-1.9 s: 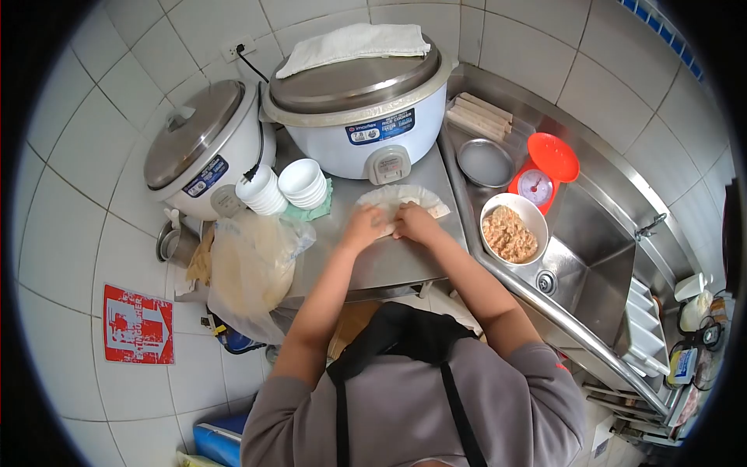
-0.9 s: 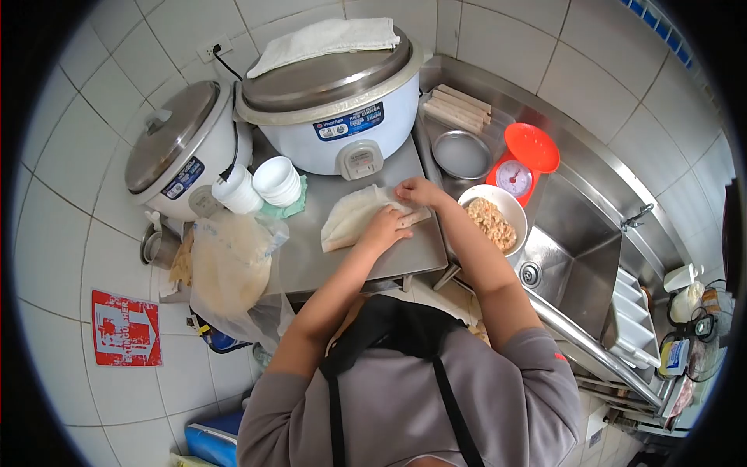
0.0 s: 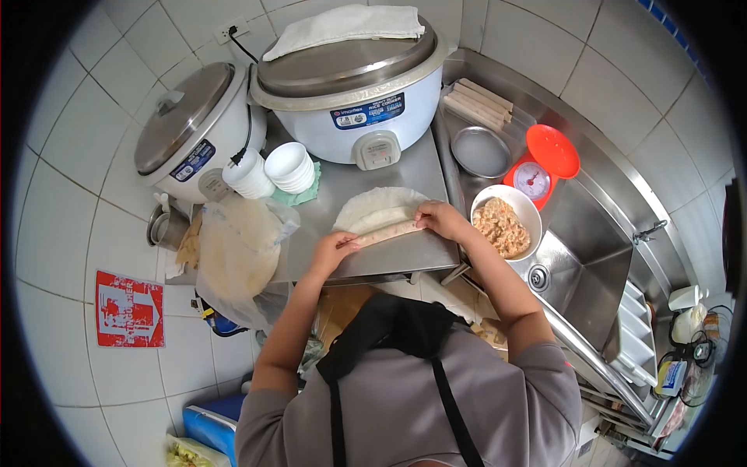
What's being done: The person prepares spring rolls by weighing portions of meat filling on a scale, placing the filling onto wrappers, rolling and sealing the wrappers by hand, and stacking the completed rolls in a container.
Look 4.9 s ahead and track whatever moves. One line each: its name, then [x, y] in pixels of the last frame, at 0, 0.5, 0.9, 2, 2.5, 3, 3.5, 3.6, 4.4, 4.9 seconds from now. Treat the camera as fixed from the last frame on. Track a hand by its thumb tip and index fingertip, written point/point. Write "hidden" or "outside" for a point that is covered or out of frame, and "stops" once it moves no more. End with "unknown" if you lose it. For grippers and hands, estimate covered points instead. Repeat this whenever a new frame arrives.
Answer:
spring roll: [384, 225] [376, 220] [380, 213] [381, 212] [385, 210] [381, 212] [375, 213] [376, 214] [374, 199] [373, 189]
left hand: [357, 246]/[355, 239] [356, 240]/[354, 231] [379, 227]/[378, 216] [344, 236]/[338, 223] [343, 236]/[334, 223] [342, 237]/[333, 221] [363, 229]/[360, 216] [361, 230]/[360, 217] [374, 205]/[372, 196] [378, 197]/[374, 179]
right hand: [419, 226]/[418, 218] [398, 215]/[396, 213] [388, 219]/[385, 214] [474, 162]/[486, 172] [346, 220]/[356, 213] [350, 217]/[363, 206] [399, 214]/[394, 204] [398, 213]/[394, 205] [383, 199]/[383, 194] [403, 192]/[396, 167]

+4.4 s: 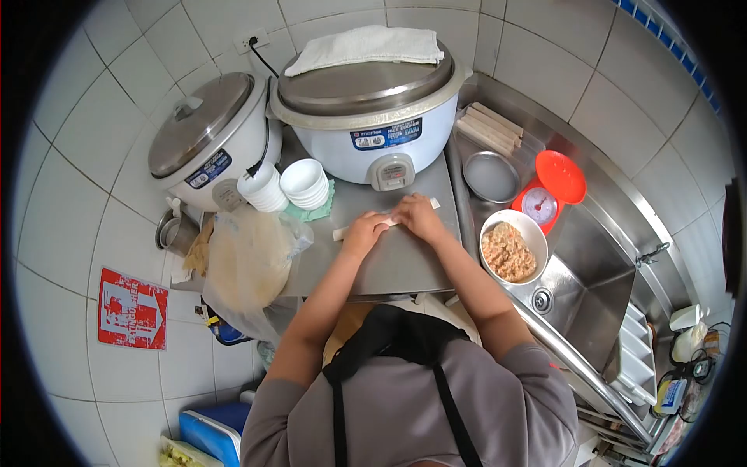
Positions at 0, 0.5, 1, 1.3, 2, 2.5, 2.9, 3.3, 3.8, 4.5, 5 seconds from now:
spring roll: [388, 219] [387, 210] [408, 183] [394, 192] [376, 245] [371, 253] [380, 248] [358, 214] [405, 207] [405, 205] [400, 228]
left hand: [387, 226]/[385, 216] [391, 218]/[388, 200] [422, 184]/[409, 169] [407, 177]/[401, 170] [410, 235]/[399, 233] [412, 228]/[403, 226] [404, 218]/[400, 208] [290, 154]/[323, 153] [383, 217]/[422, 232] [430, 178]/[426, 184] [431, 199]/[426, 199]
right hand: [396, 220]/[396, 215] [415, 214]/[409, 189] [428, 191]/[435, 170] [403, 199]/[398, 178] [397, 215]/[370, 211] [389, 216]/[376, 214] [372, 213]/[356, 192] [373, 243]/[365, 235] [410, 194]/[404, 193] [430, 192]/[420, 171] [420, 214]/[407, 198]

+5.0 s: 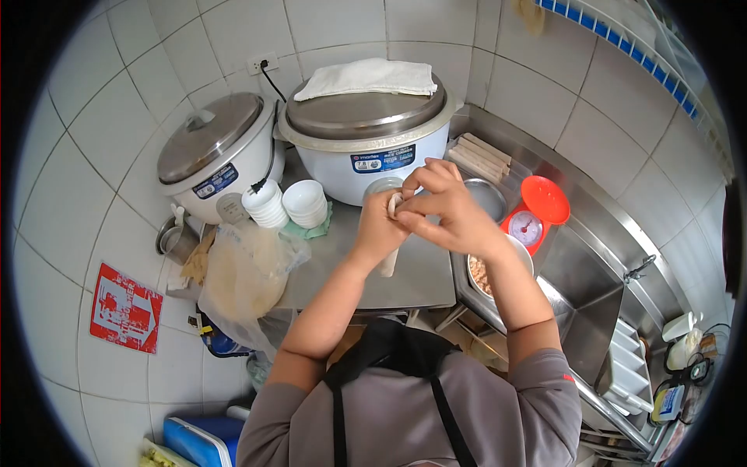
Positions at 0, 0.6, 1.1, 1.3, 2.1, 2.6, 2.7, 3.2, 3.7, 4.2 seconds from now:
spring roll: [392, 233] [379, 258] [373, 244] [363, 227] [353, 214] [348, 209] [350, 212] [359, 203] [367, 240] [372, 239]
left hand: [420, 210]/[416, 210] [410, 248]/[406, 243] [393, 207]/[388, 204] [366, 174]/[354, 167] [335, 148]/[325, 144] [311, 159]/[324, 172] [307, 160]/[324, 178] [325, 179]/[356, 179] [352, 207]/[378, 203] [364, 209]/[393, 203]
right hand: [410, 219]/[399, 206] [403, 233]/[389, 236] [379, 205]/[370, 199] [367, 207]/[354, 190] [357, 246]/[355, 238] [371, 243]/[362, 236] [378, 241]/[364, 242] [397, 229]/[378, 234] [467, 208]/[482, 210] [478, 204]/[486, 211]

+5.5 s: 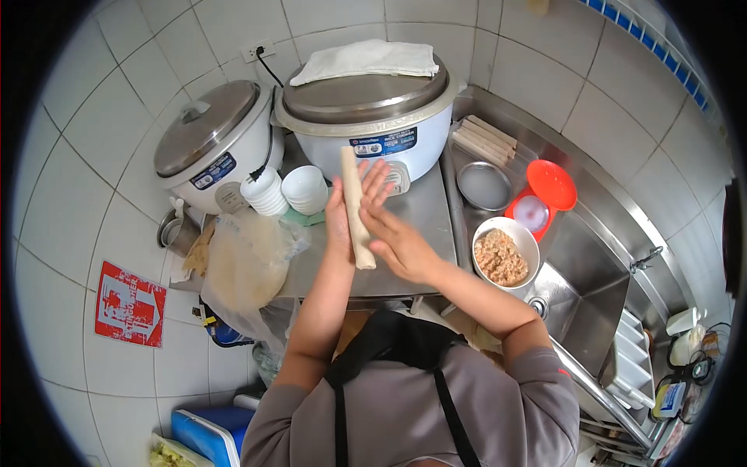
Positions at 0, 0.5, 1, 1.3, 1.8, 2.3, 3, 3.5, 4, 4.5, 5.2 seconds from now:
spring roll: [356, 208] [324, 196] [354, 223] [390, 214] [494, 130] [485, 135] [483, 139] [496, 125] [456, 201] [445, 199] [452, 184]
left hand: [336, 175]/[369, 161] [317, 170]/[302, 155] [310, 174]/[322, 174] [364, 169]/[362, 167] [329, 237]/[329, 230] [291, 309]/[292, 306] [286, 313]/[289, 311] [431, 181]/[437, 176] [437, 123]/[441, 141] [420, 122]/[436, 135] [417, 160]/[442, 161]
right hand: [373, 242]/[367, 211] [375, 237]/[377, 206] [394, 248]/[375, 246] [392, 232]/[384, 215] [496, 144]/[499, 141] [480, 137]/[481, 128] [477, 140]/[482, 134] [498, 110]/[484, 114] [465, 189]/[441, 195] [435, 184]/[426, 169] [459, 192]/[456, 163]

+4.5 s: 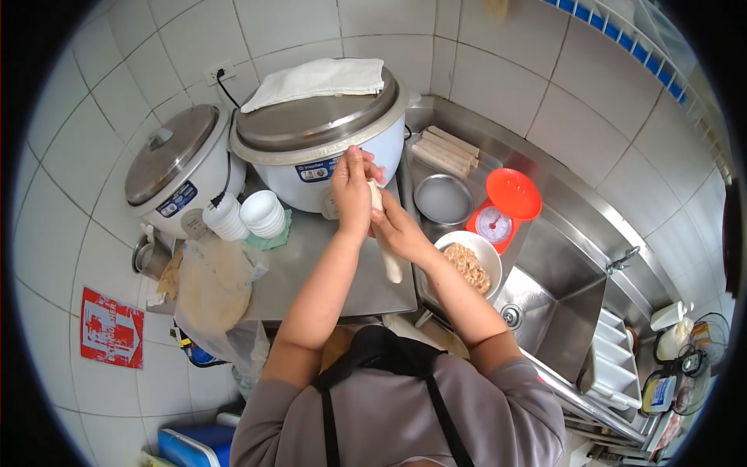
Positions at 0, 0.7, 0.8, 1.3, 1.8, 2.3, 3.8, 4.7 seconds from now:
spring roll: [383, 224] [393, 206] [399, 211] [415, 208] [452, 139] [451, 145] [449, 147] hidden
left hand: [351, 148]/[371, 158] [357, 184]/[386, 181] [362, 176]/[393, 182] [395, 147]/[399, 160] [321, 231]/[312, 212] [262, 312]/[258, 305] [238, 364]/[242, 365] [232, 364]/[235, 365]
right hand: [371, 210]/[364, 193] [394, 217]/[394, 185] [409, 212]/[413, 187] [414, 218]/[407, 199] [446, 138]/[449, 130] [443, 148]/[443, 142] [442, 148]/[443, 135] [443, 142]/[443, 132]

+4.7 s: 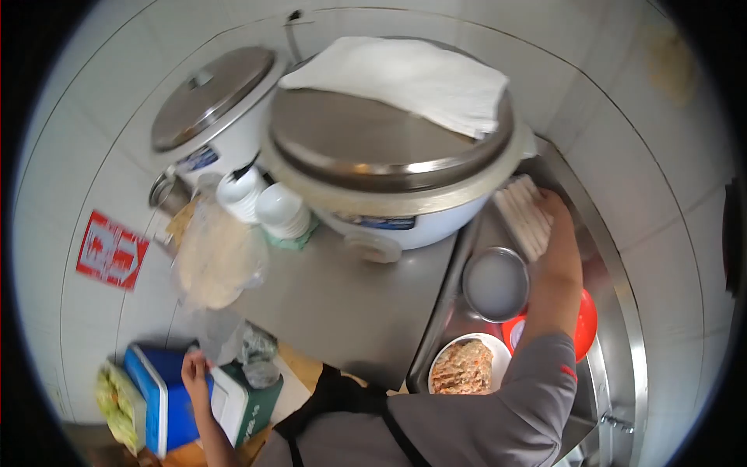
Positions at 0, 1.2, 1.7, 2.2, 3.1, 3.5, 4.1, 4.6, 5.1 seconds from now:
round spring roll wrapper: hidden [220, 265] [213, 271] [197, 303] [346, 314] [352, 320] stops
portion of meat filling: hidden hidden hidden hidden hidden hidden hidden [450, 356] [546, 362]
left hand: [199, 356]/[202, 356] [232, 268]/[226, 264] [208, 262]/[209, 260] [168, 289]/[171, 265] [301, 327]/[304, 313] [304, 327]/[304, 314] [302, 325]/[305, 317] [296, 331]/[294, 322] [294, 330]/[293, 320]
right hand: [533, 201]/[538, 188] [216, 251]/[205, 233] [223, 252]/[206, 234] [199, 274]/[209, 270] [394, 325]/[396, 313] [403, 330]/[406, 316] [432, 372]/[466, 358] [428, 363]/[460, 347] [541, 359]/[546, 351]

